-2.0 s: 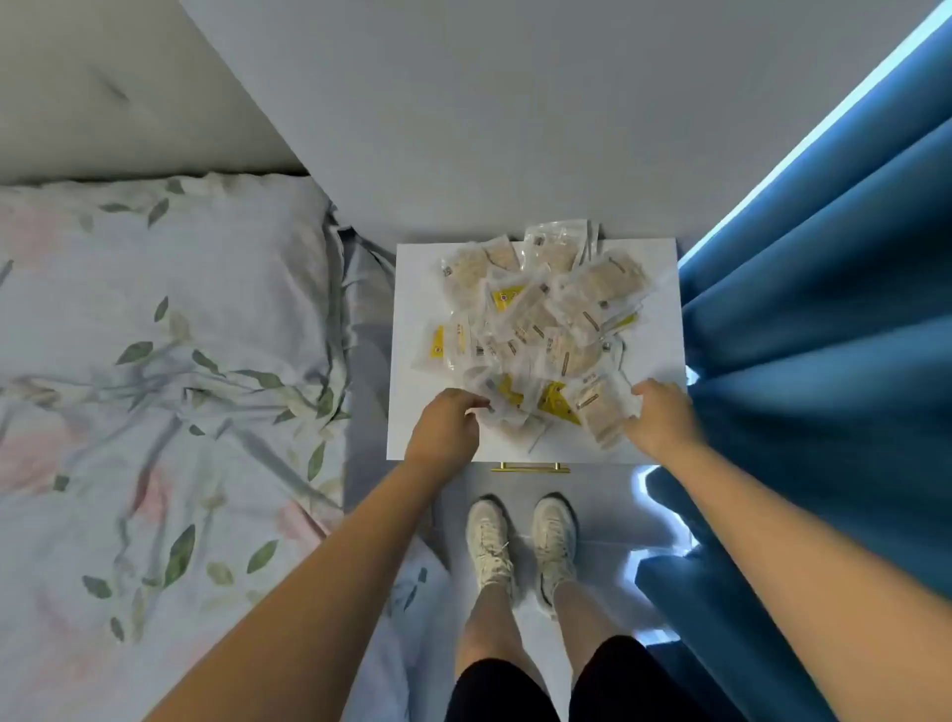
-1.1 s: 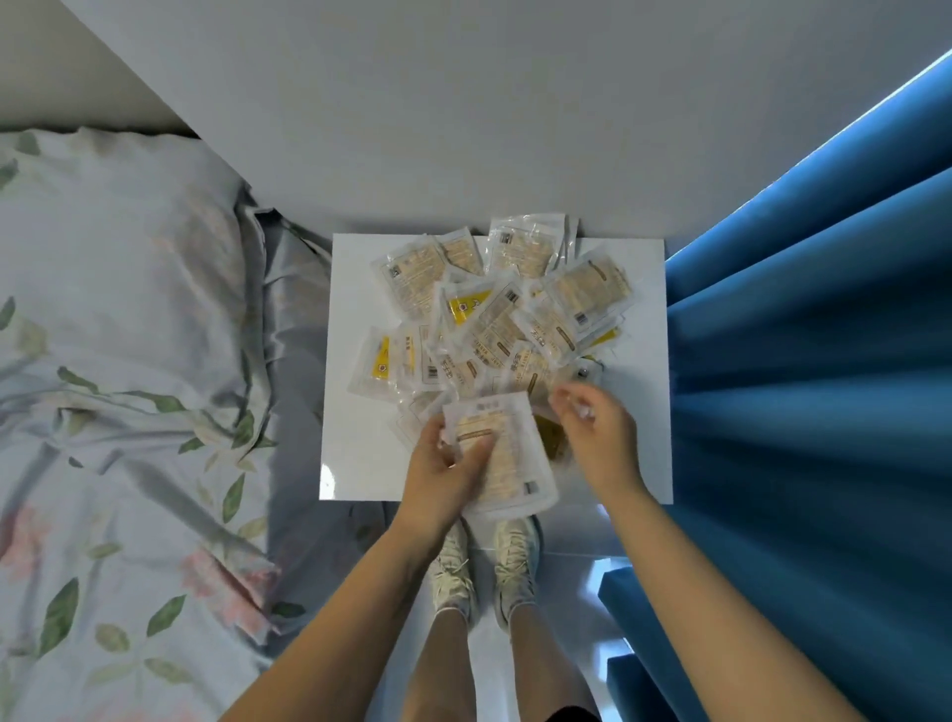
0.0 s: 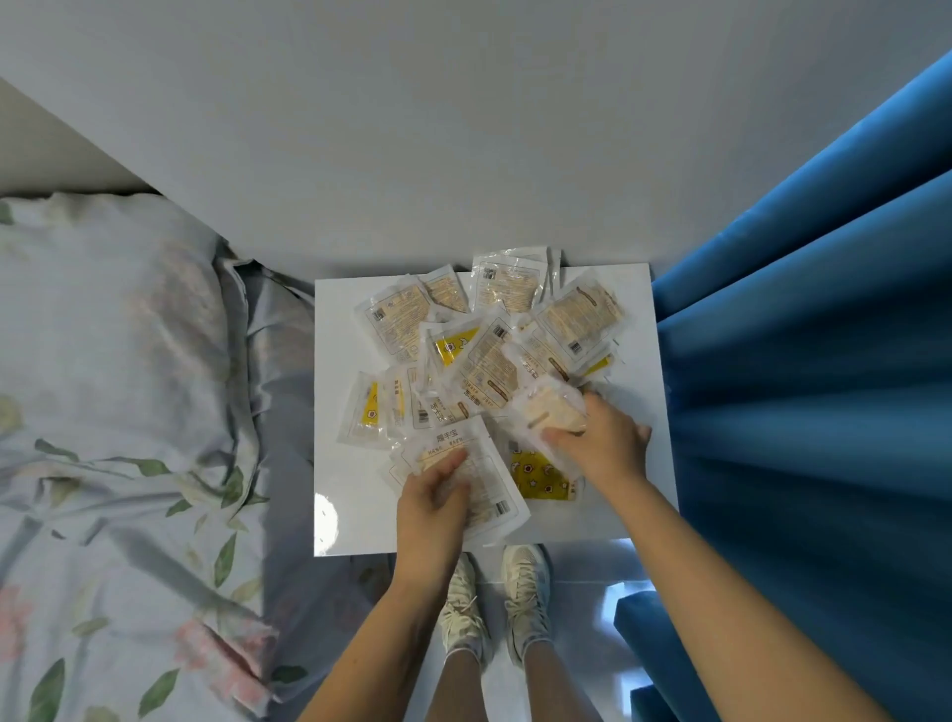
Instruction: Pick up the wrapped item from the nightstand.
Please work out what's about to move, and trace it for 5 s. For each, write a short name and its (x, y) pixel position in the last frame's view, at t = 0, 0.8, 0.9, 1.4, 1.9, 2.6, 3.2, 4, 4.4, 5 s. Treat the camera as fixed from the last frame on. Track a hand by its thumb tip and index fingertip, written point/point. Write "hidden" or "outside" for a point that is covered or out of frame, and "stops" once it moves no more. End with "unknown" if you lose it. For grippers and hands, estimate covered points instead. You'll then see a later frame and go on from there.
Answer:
clear packet with beige label: (547, 415) (419, 464) (424, 466) (419, 479) (417, 495) (348, 621) hidden hidden hidden hidden
yellow patterned packets: (541, 476) (538, 481) (537, 483) (565, 417) (564, 407) (588, 588) hidden hidden hidden hidden
left hand: (465, 477)/(467, 445) (403, 446)/(414, 443) (406, 446)/(418, 444) (404, 461)/(417, 455) (407, 476)/(421, 473) (338, 650)/(352, 600) unknown
right hand: (541, 423)/(569, 407) (527, 505)/(536, 451) (528, 503)/(537, 462) (575, 434)/(559, 370) (561, 443)/(561, 410) (556, 565)/(552, 504) unknown

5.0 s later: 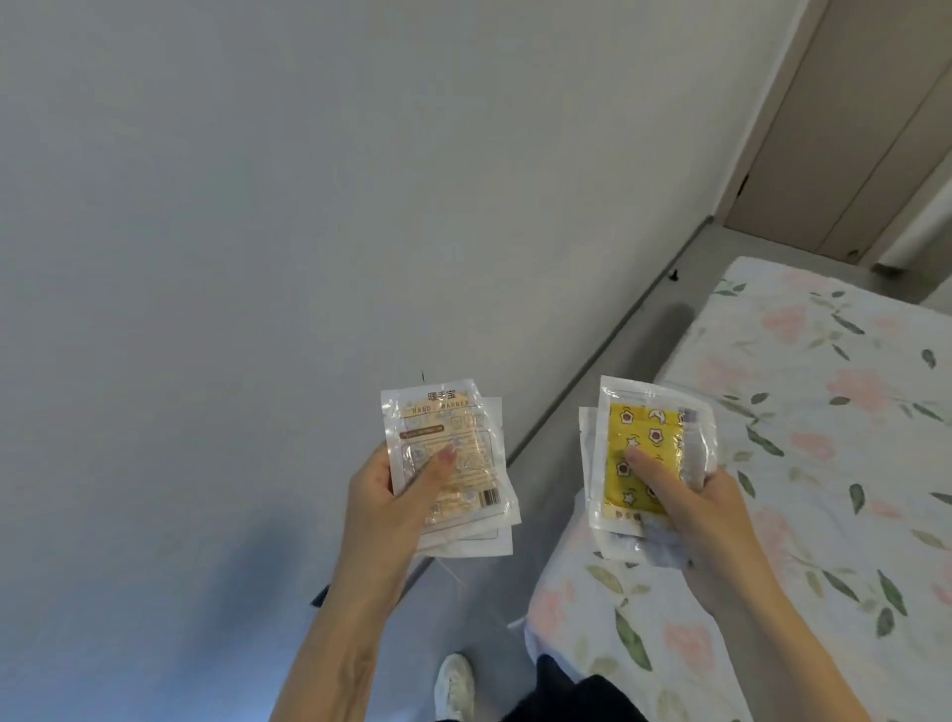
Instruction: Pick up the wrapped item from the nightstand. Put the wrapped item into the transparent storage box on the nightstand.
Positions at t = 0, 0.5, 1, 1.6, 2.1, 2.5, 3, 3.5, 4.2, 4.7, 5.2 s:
clear packet with beige label: (445, 459) (483, 310) (629, 164) (710, 91) (752, 31) (782, 23) outside (927, 6) outside hidden hidden
yellow patterned packets: (647, 460) (632, 329) (736, 166) (808, 84) (832, 20) (860, 10) outside outside outside outside outside
left hand: (455, 453)/(451, 435) (490, 302)/(490, 296) (636, 159)/(635, 157) (717, 86)/(717, 83) (756, 29)/(759, 21) (785, 21)/(788, 15) outside (931, 3)/(934, 3) outside outside outside
right hand: (627, 452)/(625, 444) (628, 340)/(628, 337) (729, 191)/(729, 195) (800, 110)/(800, 114) (825, 43)/(826, 47) (853, 35)/(855, 36) (926, 5)/(929, 3) outside outside outside outside

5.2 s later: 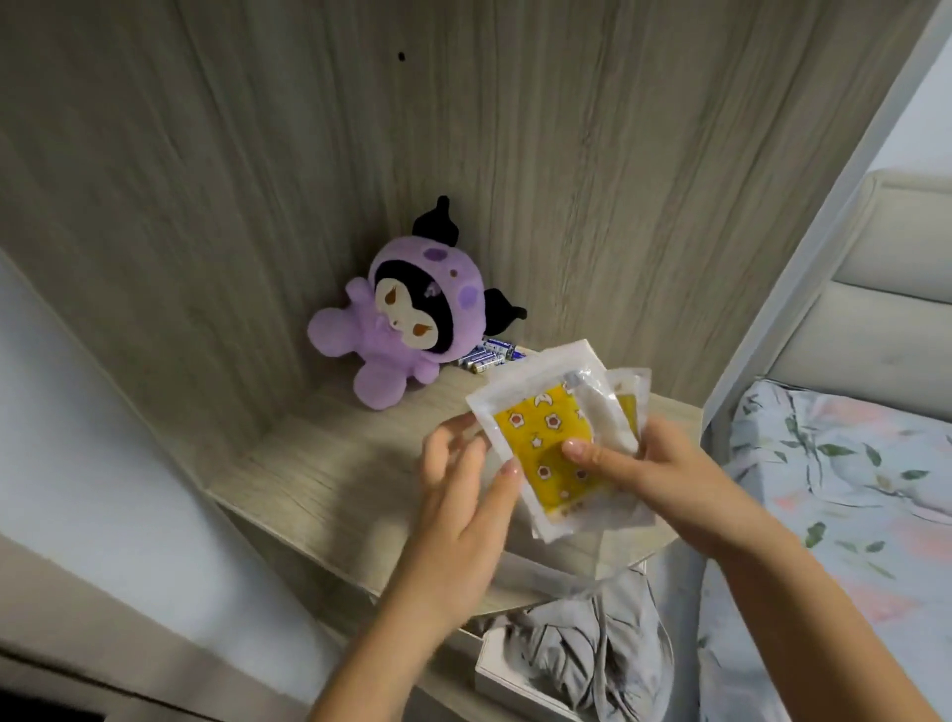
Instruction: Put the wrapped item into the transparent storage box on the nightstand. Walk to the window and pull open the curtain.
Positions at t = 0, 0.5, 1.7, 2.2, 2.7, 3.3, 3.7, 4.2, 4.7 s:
yellow patterned packets: (553, 442) (547, 536) (525, 510) (520, 514) (520, 514) hidden hidden hidden hidden
left hand: (517, 457)/(516, 423) (474, 483)/(492, 431) (461, 467)/(478, 416) (478, 461)/(481, 417) (829, 666)/(846, 662) unknown
right hand: (562, 457)/(550, 443) (526, 530)/(518, 466) (516, 472)/(530, 438) (658, 417)/(652, 392) outside unknown

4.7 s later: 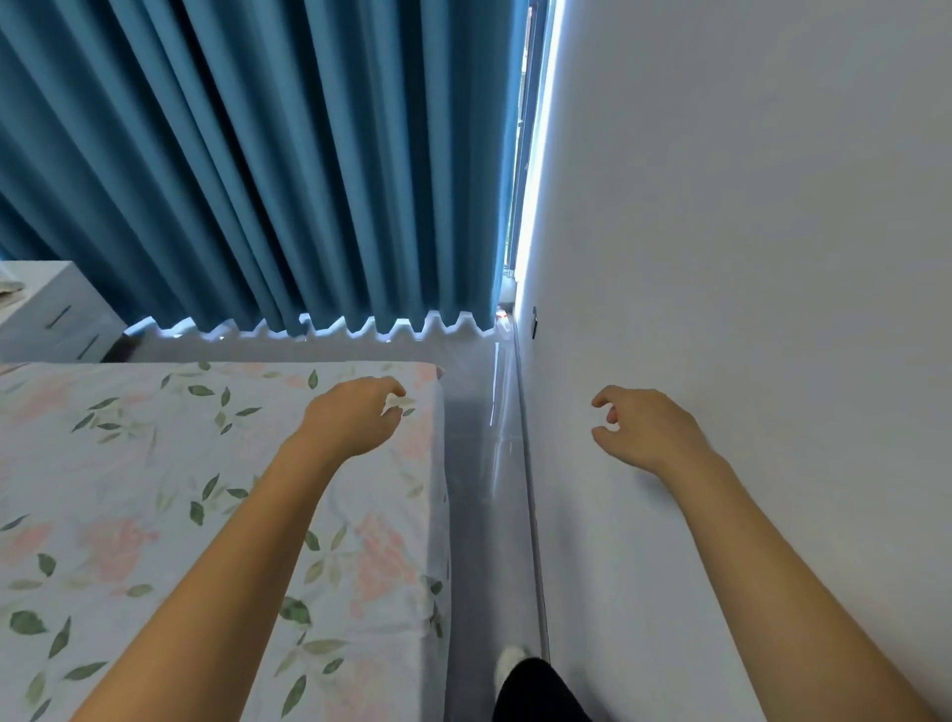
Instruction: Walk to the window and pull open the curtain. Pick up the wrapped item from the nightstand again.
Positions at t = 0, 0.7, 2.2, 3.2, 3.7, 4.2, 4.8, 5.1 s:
clear packet with beige label: hidden hidden hidden outside outside outside (18, 297) outside
left hand: (396, 403)/(400, 389) (416, 192)/(419, 195) (179, 136)/(175, 147) outside outside outside outside outside
right hand: (598, 430)/(595, 403) (505, 188)/(504, 182) (223, 110)/(213, 115) outside outside outside (7, 286)/outside outside

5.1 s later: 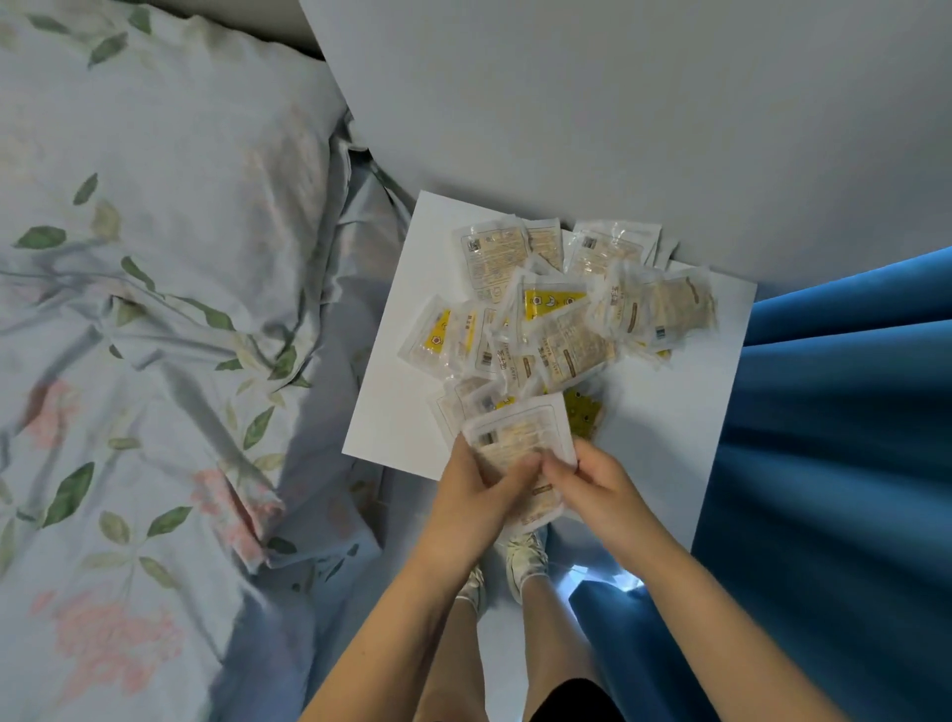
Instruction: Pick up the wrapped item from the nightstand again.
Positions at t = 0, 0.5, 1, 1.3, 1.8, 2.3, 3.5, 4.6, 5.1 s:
clear packet with beige label: (521, 454) (501, 471) (472, 452) (463, 442) hidden hidden hidden hidden hidden
yellow patterned packet: (503, 399) (556, 411) (545, 445) (571, 415) (496, 427) (491, 432) (484, 434) (485, 464) (465, 461)
clear packets with beige labels: (666, 305) (666, 305) (666, 305) (666, 305) (666, 305) (654, 310) (633, 307) (631, 328) (657, 370)
left hand: (542, 456)/(517, 423) (495, 450)/(506, 446) (477, 446)/(502, 436) (479, 407)/(506, 432) (505, 399)/(509, 407) (497, 404)/(506, 410) (487, 407)/(496, 410) (489, 439)/(498, 440) (470, 464)/(479, 445)
right hand: (541, 450)/(524, 439) (544, 427)/(599, 371) (549, 438)/(550, 418) (578, 416)/(576, 384) (663, 333)/(677, 312) (667, 327)/(685, 279) (610, 339)/(629, 310) (611, 351)/(627, 317) (644, 359)/(653, 328)

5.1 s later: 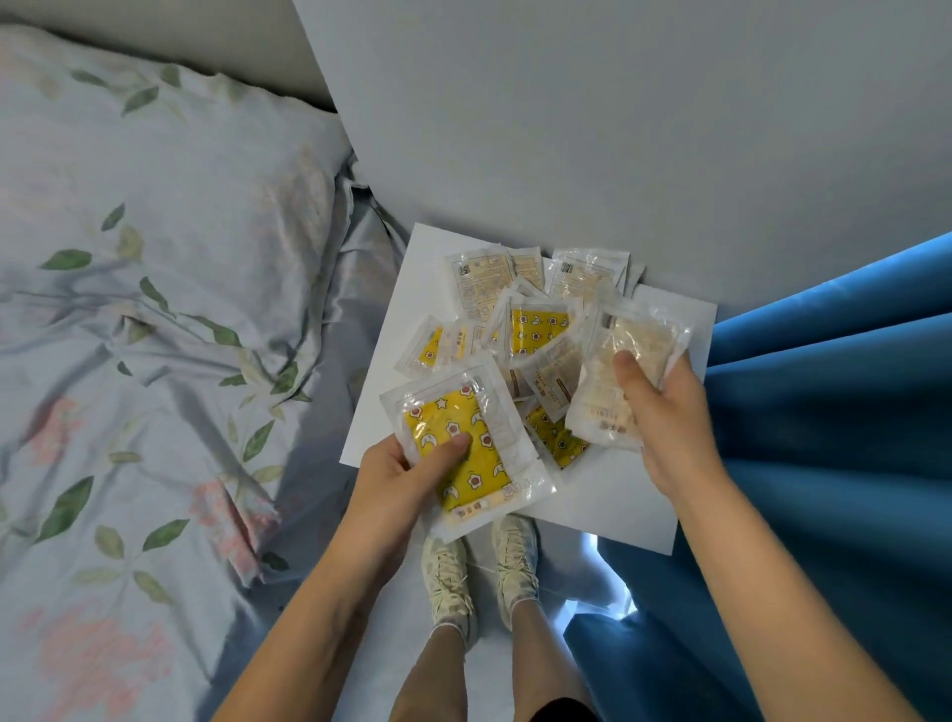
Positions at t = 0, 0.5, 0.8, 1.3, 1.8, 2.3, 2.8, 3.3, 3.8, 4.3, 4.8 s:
yellow patterned packet: (458, 447) outside hidden hidden hidden hidden hidden hidden hidden hidden hidden
left hand: (463, 443)/(470, 431) outside unknown
right hand: (613, 356)/(621, 331) (325, 676)/(323, 548) unknown

